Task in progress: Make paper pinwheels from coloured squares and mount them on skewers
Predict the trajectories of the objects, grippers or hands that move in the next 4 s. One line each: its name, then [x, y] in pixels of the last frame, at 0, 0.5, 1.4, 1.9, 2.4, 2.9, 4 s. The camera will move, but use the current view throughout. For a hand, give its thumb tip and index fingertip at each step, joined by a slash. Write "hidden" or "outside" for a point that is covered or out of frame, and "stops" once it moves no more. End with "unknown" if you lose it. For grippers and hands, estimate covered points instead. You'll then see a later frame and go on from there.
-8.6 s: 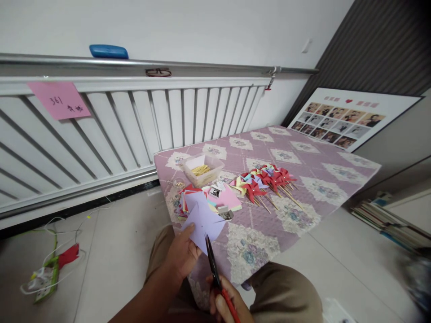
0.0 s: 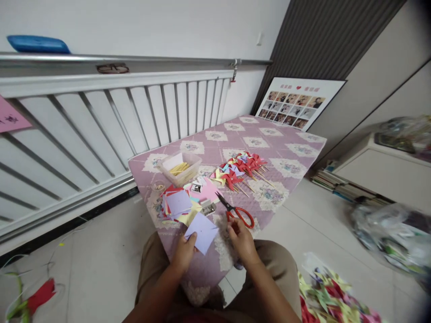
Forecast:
right hand: [228, 225]/[228, 221] [211, 245]/[210, 237] [208, 248]/[206, 242] [207, 246]/[206, 246] [207, 238]/[206, 244] [207, 237]/[207, 244] [218, 233]/[217, 236]

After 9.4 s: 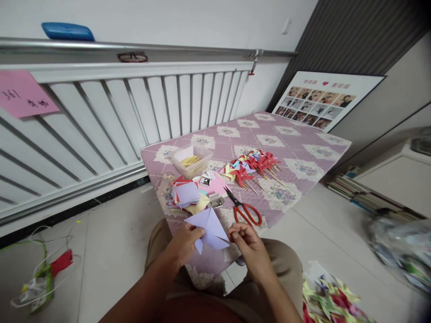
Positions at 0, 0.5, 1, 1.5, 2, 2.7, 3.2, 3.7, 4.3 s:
purple paper square: [207, 231] [207, 239] [209, 240] [208, 237] [208, 237] [211, 238] [213, 238] [214, 239] [222, 228]
left hand: [206, 231]/[207, 230] [202, 239]/[208, 238] [205, 240]/[207, 243] [206, 240]/[205, 244] [207, 240]/[208, 243] [210, 240]/[211, 243] [209, 242]/[214, 237] [208, 241]/[215, 239] [216, 251]/[213, 257]
right hand: [233, 231]/[232, 227] [225, 246]/[217, 243] [217, 244]/[219, 251] [214, 238]/[217, 246] [212, 238]/[216, 218] [213, 239]/[219, 213] [213, 238]/[220, 214] [212, 238]/[221, 215] [222, 227]/[234, 214]

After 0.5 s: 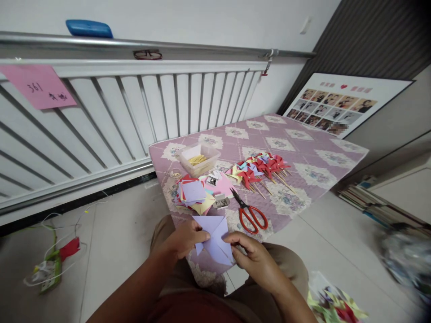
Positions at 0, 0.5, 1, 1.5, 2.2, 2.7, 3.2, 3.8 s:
purple paper square: [213, 238] [215, 240] [214, 236] [214, 236] [217, 238] [219, 238] [220, 238] [228, 229]
left hand: [209, 237]/[214, 237] [211, 239]/[213, 242] [212, 239]/[211, 243] [213, 239]/[214, 242] [216, 240]/[217, 242] [215, 241]/[220, 237] [214, 241]/[221, 239] [222, 251]/[218, 256]
right hand: [231, 246]/[223, 243] [224, 244]/[225, 251] [220, 238]/[224, 246] [218, 237]/[222, 218] [219, 238]/[226, 214] [220, 237]/[227, 215] [218, 238]/[227, 216] [229, 227]/[241, 216]

